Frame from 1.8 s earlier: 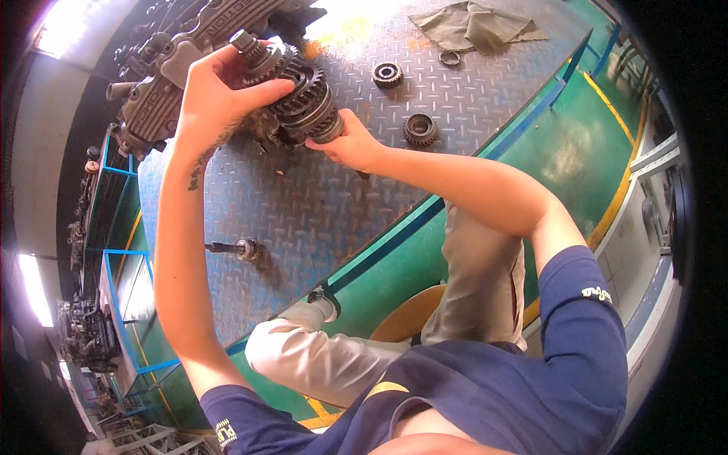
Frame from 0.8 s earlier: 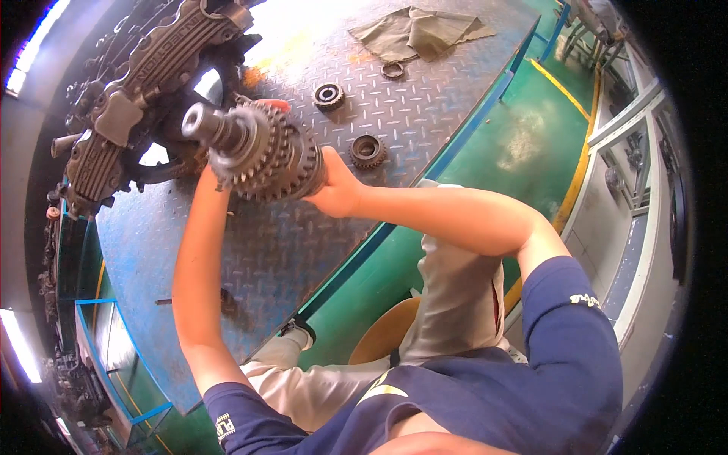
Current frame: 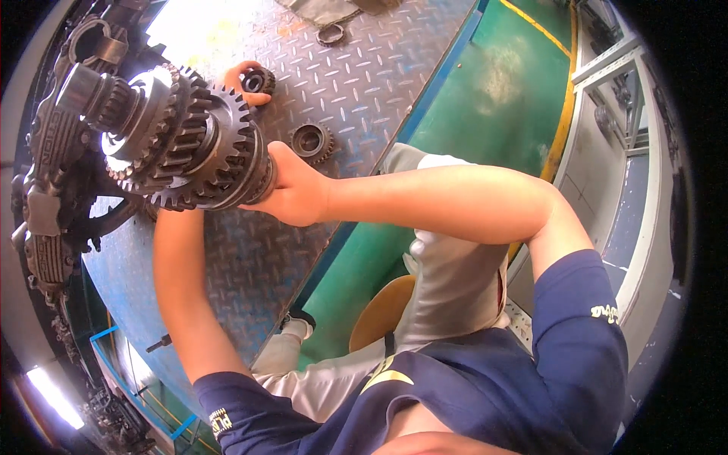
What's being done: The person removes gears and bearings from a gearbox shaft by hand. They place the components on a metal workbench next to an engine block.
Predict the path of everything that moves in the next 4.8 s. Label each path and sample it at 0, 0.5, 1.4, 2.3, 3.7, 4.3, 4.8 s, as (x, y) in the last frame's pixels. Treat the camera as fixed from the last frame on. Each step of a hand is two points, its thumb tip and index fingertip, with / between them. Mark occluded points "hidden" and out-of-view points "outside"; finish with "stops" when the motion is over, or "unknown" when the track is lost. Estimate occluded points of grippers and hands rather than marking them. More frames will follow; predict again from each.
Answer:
gearbox main shaft with stacked gears: (193, 146) (211, 123) (198, 146) (208, 147) (186, 162) (181, 172) (181, 142)
toothed synchronizer hub with shiny face: (257, 82) (87, 118) hidden (16, 344) (94, 158) (92, 170) (99, 118)
slim input shaft with bearing: (190, 335) (190, 335) (190, 335) (190, 335) (186, 322) (161, 333) (49, 367)
left hand: (266, 97)/(261, 65) (123, 122)/(111, 79) (55, 239)/(51, 84) (97, 246)/(49, 96) (208, 311)/(190, 309) (181, 314)/(172, 313) (79, 334)/(55, 302)
right hand: (235, 204)/(224, 194) (232, 196)/(224, 184) (225, 200)/(228, 191) (231, 202)/(223, 191) (217, 206)/(219, 195) (221, 209)/(227, 199) (214, 195)/(214, 184)

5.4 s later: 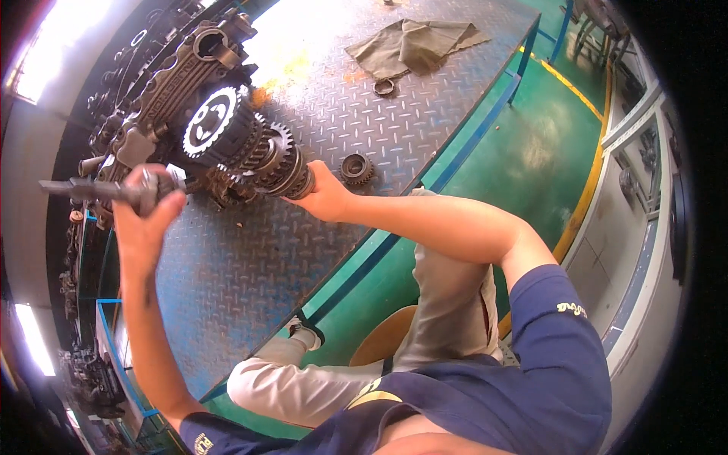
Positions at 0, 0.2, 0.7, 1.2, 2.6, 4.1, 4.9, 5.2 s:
gearbox main shaft with stacked gears: (264, 157) (265, 167) (281, 163) (281, 160) (279, 172) (313, 145) (276, 169) (271, 182)
toothed synchronizer hub with shiny face: (220, 124) (216, 136) (242, 127) (246, 120) (231, 144) (289, 99) (226, 136) (214, 159)
slim input shaft with bearing: (134, 192) (192, 251) (242, 267) (246, 273) (237, 277) stops
small metal sleeve ring: (384, 88) (384, 88) (384, 88) (384, 88) (384, 88) (338, 103) (320, 159) (311, 172)
left hand: (181, 195)/(169, 178) (225, 256)/(211, 246) (266, 274)/(250, 266) (271, 277)/(253, 266) (316, 125)/(321, 117) (339, 113)/(335, 108) (318, 179)/(308, 163) (319, 187)/(307, 169)
right hand: (282, 194)/(284, 189) (280, 200)/(282, 194) (285, 201)/(280, 188) (286, 201)/(282, 182) (296, 206)/(298, 202) (305, 186)/(312, 167) (296, 201)/(290, 189) (296, 210)/(295, 202)

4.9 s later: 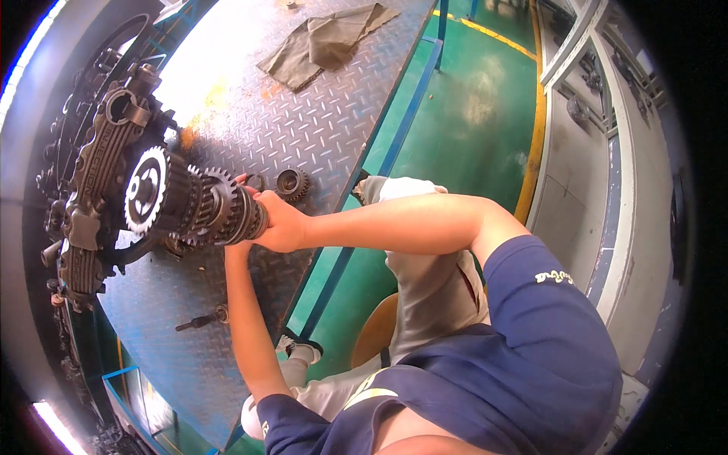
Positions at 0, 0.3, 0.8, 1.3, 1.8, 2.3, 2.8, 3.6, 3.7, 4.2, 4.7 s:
gearbox main shaft with stacked gears: (213, 207) (212, 221) (229, 203) (228, 199) (239, 162) (240, 164) (232, 175) (231, 185) (230, 190) (235, 194) (235, 196)
toothed synchronizer hub with shiny face: (157, 191) (154, 215) (192, 180) (186, 174) (207, 120) (211, 123) (213, 151) hidden hidden hidden hidden
dark helical gear with collar: (292, 184) (292, 184) (294, 182) (236, 191) (162, 206) (110, 151) (128, 154) (118, 194) (112, 201) (110, 221) (115, 226)
small metal sleeve ring: (255, 182) (249, 199) (248, 203) (246, 207) stops
left hand: (262, 200)/(247, 188) (265, 207)/(248, 194) (313, 194)/(293, 156) (245, 182)/(244, 167) (136, 207)/(161, 174) (146, 148)/(135, 104) (170, 160)/(159, 97) (163, 210)/(141, 137) (161, 216)/(132, 146) (164, 231)/(123, 157) (166, 234)/(131, 158)
right hand: (240, 232)/(232, 223) (243, 241)/(241, 232) (246, 237)/(233, 207) (244, 241)/(229, 212) (246, 214)/(252, 206) (247, 211)/(259, 211) (244, 218)/(251, 217) (245, 229)/(236, 219) (244, 231)/(233, 220) (248, 234)/(238, 224) (244, 237)/(233, 216)

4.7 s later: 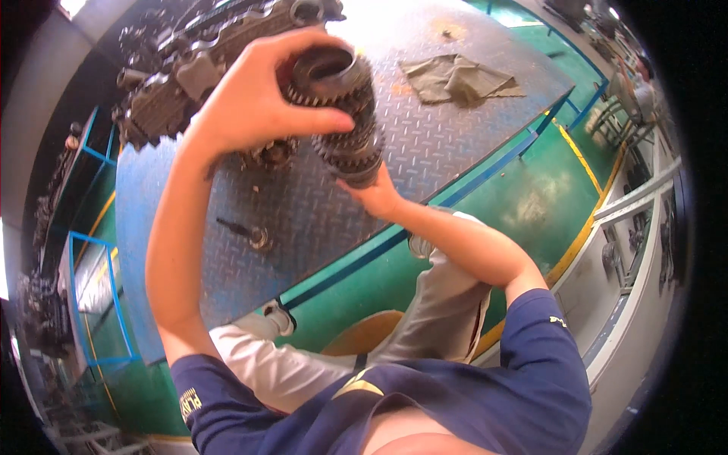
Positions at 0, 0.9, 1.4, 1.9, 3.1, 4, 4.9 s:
gearbox main shaft with stacked gears: (349, 146) (370, 126) (372, 131) (358, 133) (338, 141) stops
toothed synchronizer hub with shiny face: hidden (369, 88) (372, 103) (353, 103) (320, 101) (326, 105) (327, 102)
dark helical gear with collar: (326, 80) (362, 55) (371, 70) (351, 70) (187, 231) hidden (221, 247)
left hand: (339, 123)/(350, 52) (240, 247)/(195, 226) (269, 258)/(245, 225) (329, 107)/(285, 35) (189, 228)/(186, 226) (258, 258)/(226, 232) (268, 247)/(253, 224)
right hand: (334, 182)/(336, 160) (342, 174)/(348, 161) (348, 172)/(359, 159) (343, 169)/(346, 166) (335, 177)/(333, 163) (336, 177)/(335, 168) (337, 176)/(337, 169)

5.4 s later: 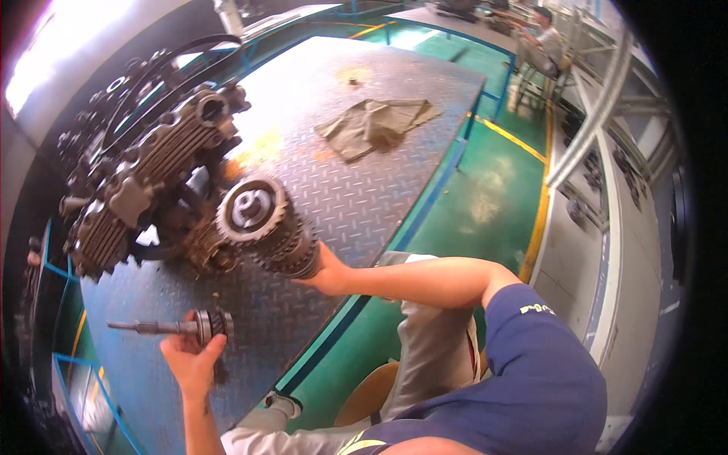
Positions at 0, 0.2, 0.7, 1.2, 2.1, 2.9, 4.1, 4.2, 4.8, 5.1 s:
gearbox main shaft with stacked gears: (282, 241) (291, 231) (283, 233) (285, 228) (320, 207) (306, 215) (300, 220) (300, 221) (305, 213) (304, 223)
toothed synchronizer hub with shiny face: (256, 212) (270, 193) (259, 195) (268, 199) (315, 167) (297, 176) (285, 185) (285, 185) (295, 172) (290, 186)
slim input shaft with bearing: (191, 328) (150, 292) (197, 148) (225, 162) (300, 111) (278, 127) (264, 138) (262, 139) (278, 118) (272, 134)
left hand: (221, 338)/(196, 313) (192, 309)/(156, 267) (226, 195)/(212, 148) (243, 200)/(224, 163) (210, 313)/(205, 310) (258, 397)/(260, 380) (269, 386)/(277, 375) (267, 392)/(279, 382) (276, 396)/(284, 382) (278, 394)/(290, 378)
right hand: (286, 278)/(285, 254) (288, 272)/(287, 252) (285, 272)/(279, 260) (286, 272)/(283, 257) (304, 259)/(311, 245) (297, 260)/(305, 249) (294, 264)/(297, 241) (292, 264)/(297, 231) (294, 256)/(300, 247) (293, 259)/(299, 250)

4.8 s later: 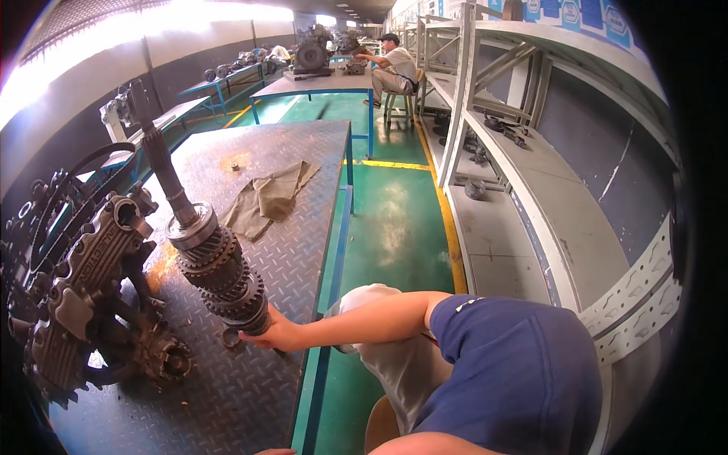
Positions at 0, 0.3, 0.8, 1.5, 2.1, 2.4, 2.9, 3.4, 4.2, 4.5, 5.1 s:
gearbox main shaft with stacked gears: (233, 293) (236, 302) (232, 309) (233, 300) (238, 292) (238, 299) (222, 301) (203, 321) (207, 314) (204, 329) (220, 311)
toothed synchronizer hub with shiny face: (212, 259) (212, 273) (207, 281) (209, 267) (219, 257) (214, 267) (192, 272) (164, 301) (169, 294) (163, 307) (184, 281)
slim input shaft with bearing: (184, 212) (182, 228) (173, 241) (179, 219) (196, 205) (186, 219) (159, 228) (147, 240) (160, 230) (149, 243) (130, 236)
left hand: outside outside/(296, 451) outside/(299, 451) outside/(291, 448) outside/(280, 449) outside/(277, 444) (177, 268)/(114, 226) (151, 183)/(154, 200) (133, 175)/(148, 216) (114, 182)/(134, 221) (75, 168)/(101, 200)
right hand: (239, 335)/(242, 326) (240, 337)/(242, 330) (239, 344)/(242, 339) (240, 338)/(238, 324) (240, 334)/(241, 318) (241, 337)/(246, 334) (230, 339)/(234, 334) (230, 351)/(229, 348) (229, 347)/(226, 342) (230, 357)/(220, 344) (234, 348)/(232, 337)

